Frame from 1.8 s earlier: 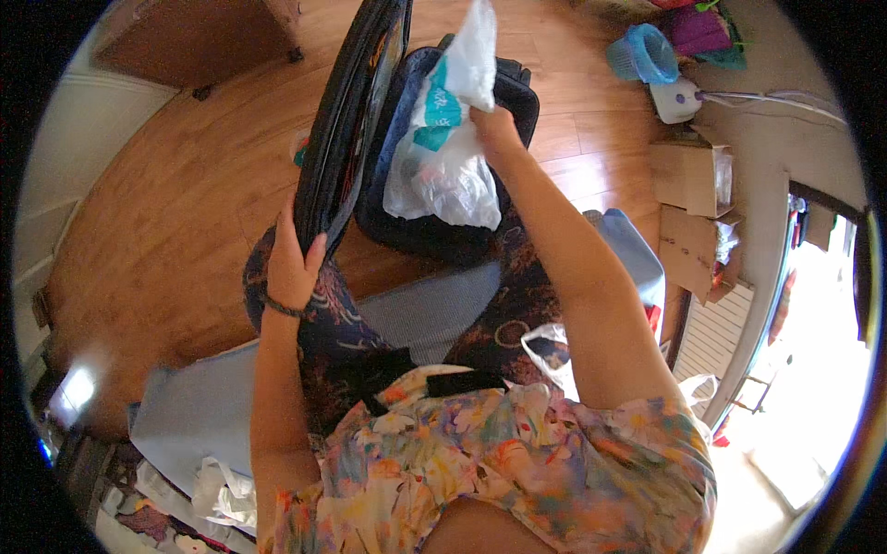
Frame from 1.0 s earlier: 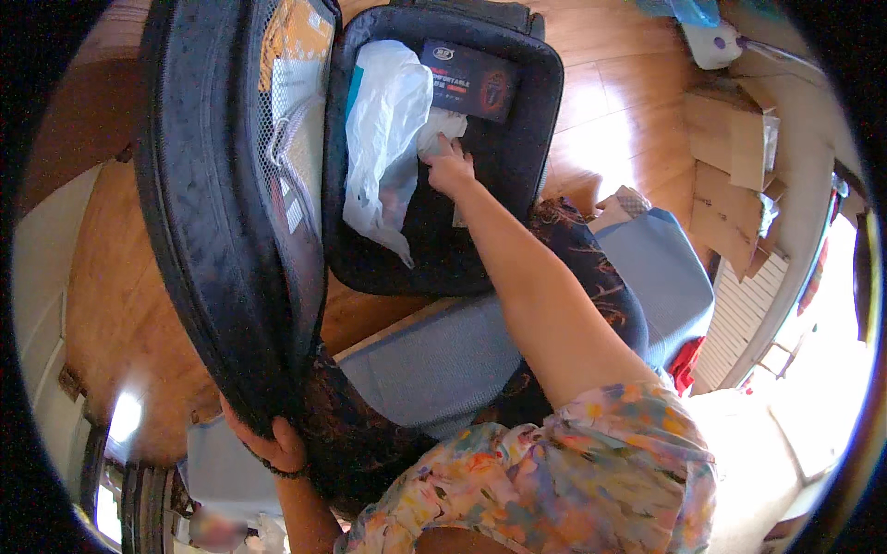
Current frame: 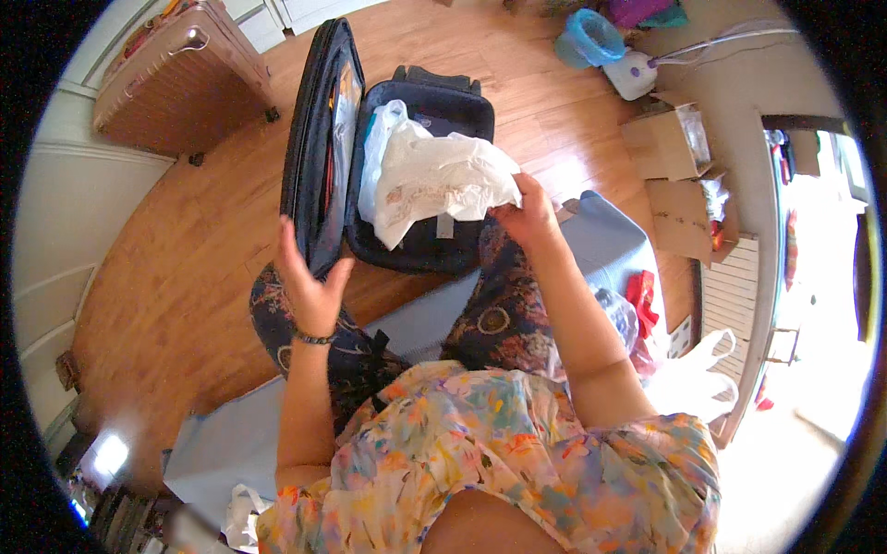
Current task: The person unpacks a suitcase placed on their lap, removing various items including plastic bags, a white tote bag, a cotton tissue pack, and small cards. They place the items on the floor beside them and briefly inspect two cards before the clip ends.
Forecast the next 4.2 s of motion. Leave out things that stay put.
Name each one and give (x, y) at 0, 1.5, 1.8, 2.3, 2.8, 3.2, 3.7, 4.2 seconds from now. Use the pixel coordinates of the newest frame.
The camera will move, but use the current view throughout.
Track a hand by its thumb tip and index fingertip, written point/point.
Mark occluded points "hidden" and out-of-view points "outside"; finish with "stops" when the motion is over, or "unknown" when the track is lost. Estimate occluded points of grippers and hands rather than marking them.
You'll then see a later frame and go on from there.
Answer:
black suitcase: (388, 166) (473, 311) stops
white bag with brown logo: (437, 180) (527, 288) (536, 267) (549, 263) (539, 275) (522, 283) (513, 274) (399, 284)
left hand: (345, 256)/(291, 222) (448, 267)/(445, 221) (525, 335)/(520, 298) (441, 307)/(442, 296) (458, 253)/(458, 242) (417, 258)/(452, 250) (365, 257)/(411, 228) (295, 374)/(299, 376)
right hand: (502, 183)/(488, 168) (624, 276)/(614, 269) (633, 275)/(623, 264) (666, 282)/(657, 267) (648, 287)/(637, 277) (642, 280)/(631, 270) (643, 277)/(630, 269) (621, 289)/(602, 241)

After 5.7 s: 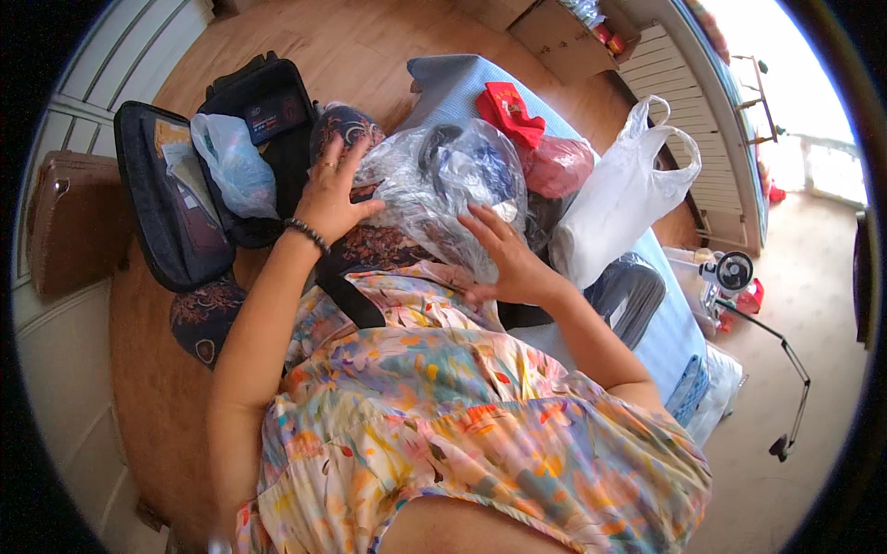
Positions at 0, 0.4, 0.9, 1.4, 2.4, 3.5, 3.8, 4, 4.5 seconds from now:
clear plastic bag: (446, 187) (436, 187) (407, 212) (407, 224) (388, 276) (341, 226) (379, 201) (347, 212) (328, 242)
red fabric item: (510, 114) (510, 114) (510, 114) (510, 114) (508, 113) (261, 304) (298, 237) (263, 273) (265, 303)
left hand: (370, 201)/(367, 154) (342, 214)/(344, 194) (169, 282)/(203, 313) (235, 359)/(226, 352) (260, 428)/(265, 283) (402, 412)/(364, 258) (350, 380)/(356, 365) (354, 432)/(279, 302) (484, 298)/(474, 277)
right hand: (471, 297)/(466, 218) (523, 226)/(515, 214) (626, 175)/(577, 165) (674, 220)/(655, 190) (519, 112)/(531, 92) (467, 272)/(442, 203) (575, 233)/(576, 211) (654, 216)/(672, 194) (438, 314)/(430, 222)

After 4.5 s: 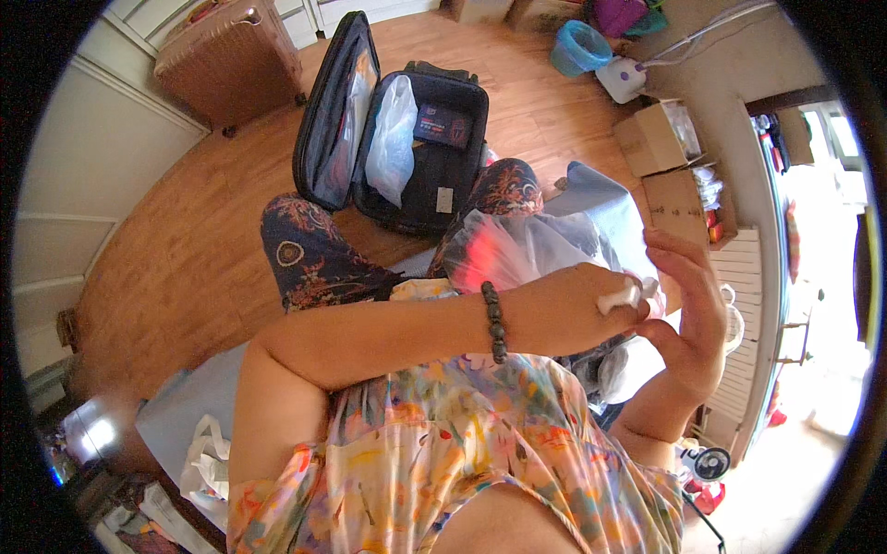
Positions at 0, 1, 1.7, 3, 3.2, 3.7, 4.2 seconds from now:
black suitcase: (391, 134) (391, 134) (391, 134) (391, 134) (391, 134) (386, 155) (385, 147)
clear plastic bag: (524, 249) (546, 255) (519, 239) (443, 173) (493, 150) (441, 108) (412, 164)
red fabric item: (481, 253) (508, 233) (499, 234) (459, 199) (488, 158) (428, 96) (414, 174)
left hand: (650, 325)/(630, 319) (497, 273)/(492, 267) (583, 272)/(579, 279) (544, 274)/(538, 256) (484, 190)/(480, 173) (379, 191)/(380, 170) (381, 183)/(372, 160)
right hand: (631, 319)/(647, 272) (625, 297)/(623, 289) (614, 288)/(614, 289) (544, 276)/(544, 232) (565, 195)/(561, 174) (471, 116)/(467, 111) (428, 213)/(432, 207)

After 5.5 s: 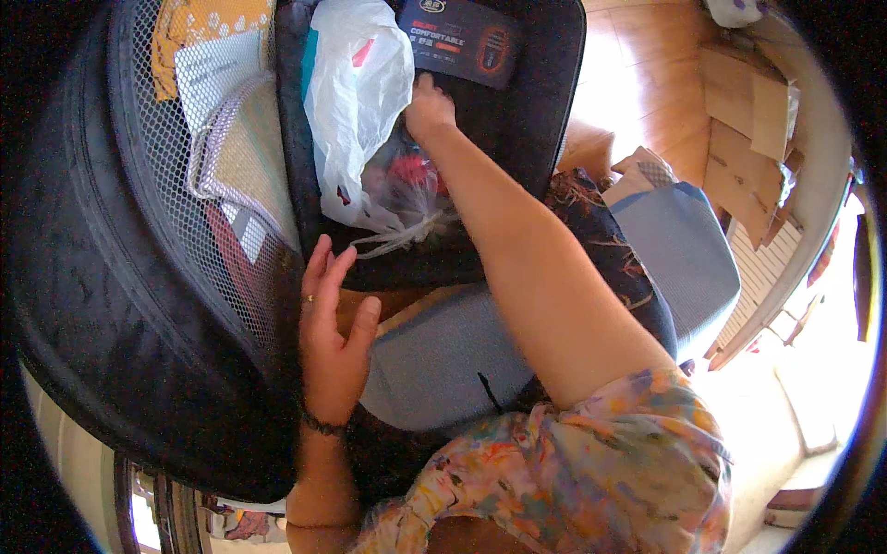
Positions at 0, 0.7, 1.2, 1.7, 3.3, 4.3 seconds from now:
black suitcase: (333, 152) (317, 200) (312, 192) (307, 190) (346, 131) (346, 131)
white card with map: (464, 196) (464, 196) hidden hidden (525, 352) (575, 351)
gold business card: hidden hidden hidden (471, 226) (581, 374) (603, 433)
left hand: (368, 301)/(352, 251) (372, 294)/(358, 249) (377, 301)/(367, 254) (377, 296)/(361, 252) (527, 538)/(581, 497) (593, 469)/(611, 437)
right hand: (411, 102)/(410, 83) (479, 138)/(482, 137) (473, 178)/(475, 170) (468, 186)/(469, 183) (609, 348)/(620, 335) (620, 430)/(639, 412)

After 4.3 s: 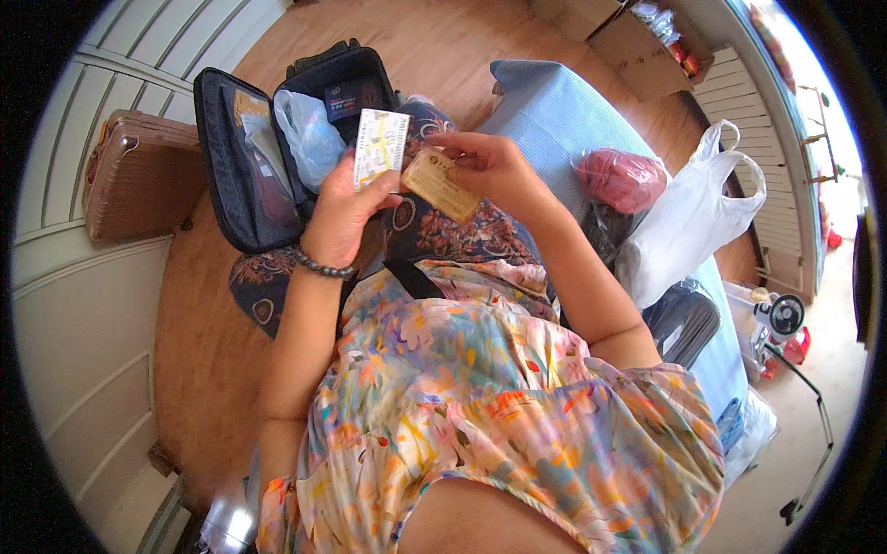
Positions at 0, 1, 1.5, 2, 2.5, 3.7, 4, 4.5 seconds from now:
white card with map: (380, 148) (359, 142) stops
gold business card: (441, 184) (418, 158) (418, 156) (418, 153) (420, 152) (411, 149) (411, 148) (403, 151)
left hand: (389, 173)/(388, 148) (384, 171)/(375, 142) (378, 167)/(374, 139) (372, 167)/(375, 139) (373, 165)/(377, 141) (369, 165)/(368, 146) (368, 165)/(365, 147) (361, 166)/(358, 150)
right hand: (450, 171)/(434, 141) (459, 145)/(449, 138) (459, 141)/(451, 135) (460, 137)/(451, 132) (460, 135)/(450, 130) (382, 246)/(367, 220) (381, 281)/(370, 264) (421, 198)/(423, 182)

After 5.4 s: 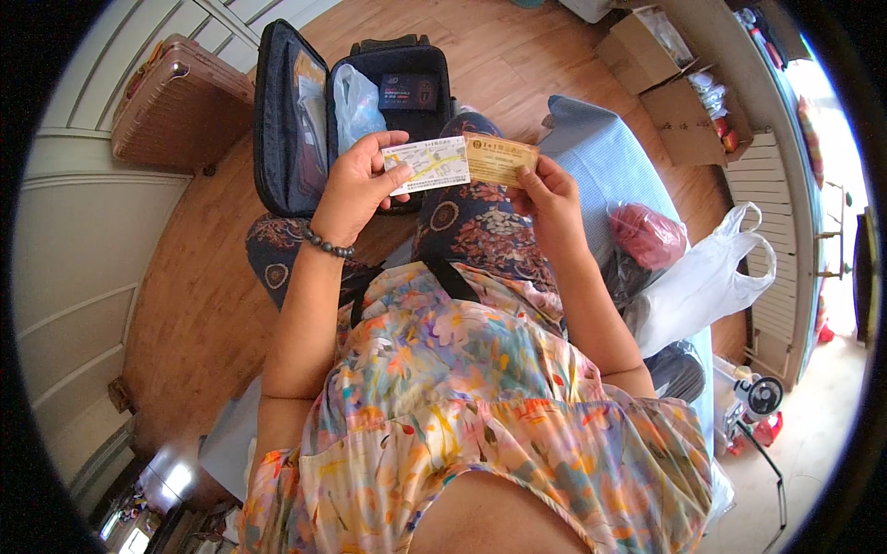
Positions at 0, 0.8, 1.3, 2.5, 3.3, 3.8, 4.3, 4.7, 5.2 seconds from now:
white card with map: (427, 165) (452, 181) (458, 182) (456, 176) (453, 159) (443, 201) (448, 180) stops
gold business card: (500, 159) (481, 155) (471, 150) hidden hidden hidden (455, 148) stops
left hand: (411, 168)/(408, 142) (428, 180)/(434, 153) (435, 181)/(435, 154) (436, 177)/(431, 160) (420, 164)/(426, 159) (436, 188)/(447, 190) (424, 179)/(433, 161) (431, 185)/(438, 166) (426, 175)/(431, 160)
right hand: (523, 165)/(511, 160) (515, 160)/(492, 158) (507, 165)/(484, 166) (485, 179)/(473, 185) (484, 188)/(479, 164) (465, 186)/(469, 176) (478, 175)/(476, 179) stops

